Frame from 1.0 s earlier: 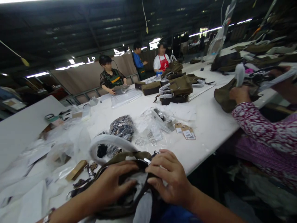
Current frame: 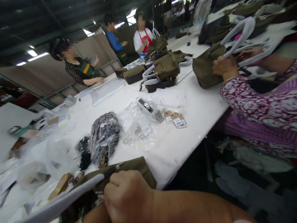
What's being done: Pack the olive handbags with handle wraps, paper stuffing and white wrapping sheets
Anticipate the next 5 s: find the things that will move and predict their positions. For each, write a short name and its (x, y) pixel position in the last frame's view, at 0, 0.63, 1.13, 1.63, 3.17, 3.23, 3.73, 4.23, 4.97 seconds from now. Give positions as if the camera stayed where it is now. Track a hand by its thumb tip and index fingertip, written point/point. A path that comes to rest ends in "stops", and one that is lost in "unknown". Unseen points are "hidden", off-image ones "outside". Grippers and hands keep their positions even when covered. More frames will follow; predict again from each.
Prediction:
olive handbag with white-wrapped handles: (109, 186) (111, 179) (112, 181) (113, 198) (107, 197) (108, 200) (111, 205) stops
right hand: (96, 202)/(107, 202) (106, 178)/(115, 180) (105, 179)/(113, 185) (118, 153)/(120, 153) unknown

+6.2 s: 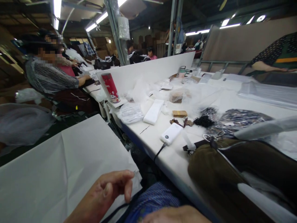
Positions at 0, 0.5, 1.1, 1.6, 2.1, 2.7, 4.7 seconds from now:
white wrapping paper sheet: (63, 170) (63, 170) (59, 170) (53, 178) (51, 177) (48, 176) (46, 201)
left hand: (112, 180)/(132, 174) (118, 162)/(120, 157) (104, 164)/(105, 157) (96, 172)/(95, 174) (88, 169)/(90, 173) (105, 171)/(102, 167) (107, 168)/(104, 155)

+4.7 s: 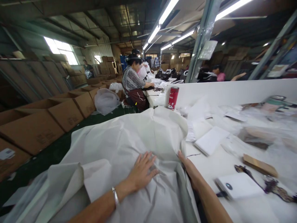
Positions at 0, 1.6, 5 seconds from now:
white wrapping paper sheet: (125, 164) (184, 166) hidden
left hand: (157, 168)/(155, 155) (178, 153)/(175, 153) unknown
right hand: (178, 151)/(171, 153) (194, 162)/(191, 151) unknown

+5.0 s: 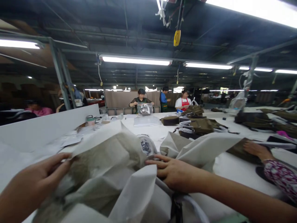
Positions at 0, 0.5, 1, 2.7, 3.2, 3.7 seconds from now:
olive handbag with white-wrapped handles: (174, 208) (174, 208) (174, 208) hidden (135, 172) (135, 172)
white wrapping paper sheet: (130, 180) (128, 192) (143, 191) (127, 199) (131, 197) (127, 209)
right hand: (162, 186)/(160, 189) (156, 184)/(152, 185) (163, 184)/(153, 179) (150, 196)/(136, 198) (152, 205)/(133, 198) (159, 211)/(136, 210)

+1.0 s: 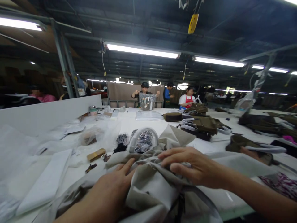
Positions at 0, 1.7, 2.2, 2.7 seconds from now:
olive handbag with white-wrapped handles: (179, 208) hidden (138, 164) (138, 164)
white wrapping paper sheet: (148, 183) (129, 188) (134, 187) (129, 198)
right hand: (170, 178)/(159, 172) (152, 187)/(139, 188) (155, 196)/(136, 188) (162, 203)/(139, 200)

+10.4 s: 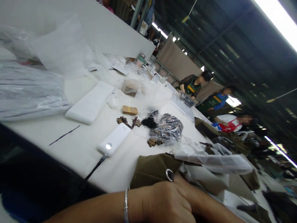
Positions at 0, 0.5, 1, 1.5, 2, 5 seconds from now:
olive handbag with white-wrapped handles: (160, 177) (162, 178) (189, 192) (221, 206) outside (188, 184)
white wrapping paper sheet: hidden (215, 191) (230, 186) outside (278, 216) hidden
left hand: outside outside (207, 212)/(196, 219) outside (253, 189)/(286, 192) (176, 176)/(170, 176)

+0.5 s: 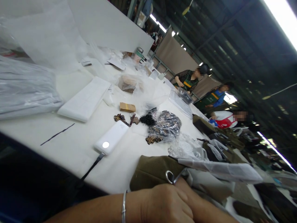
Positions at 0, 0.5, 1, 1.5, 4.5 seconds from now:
olive handbag with white-wrapped handles: (160, 177) (188, 191) (220, 205) outside (186, 181)
white wrapping paper sheet: (213, 189) (228, 184) outside (272, 210) hidden
left hand: outside (206, 211)/(195, 219) outside (250, 186)/(281, 188) (174, 173)/(168, 174)
right hand: (165, 187)/(173, 218) (183, 188)/(179, 189) outside unknown

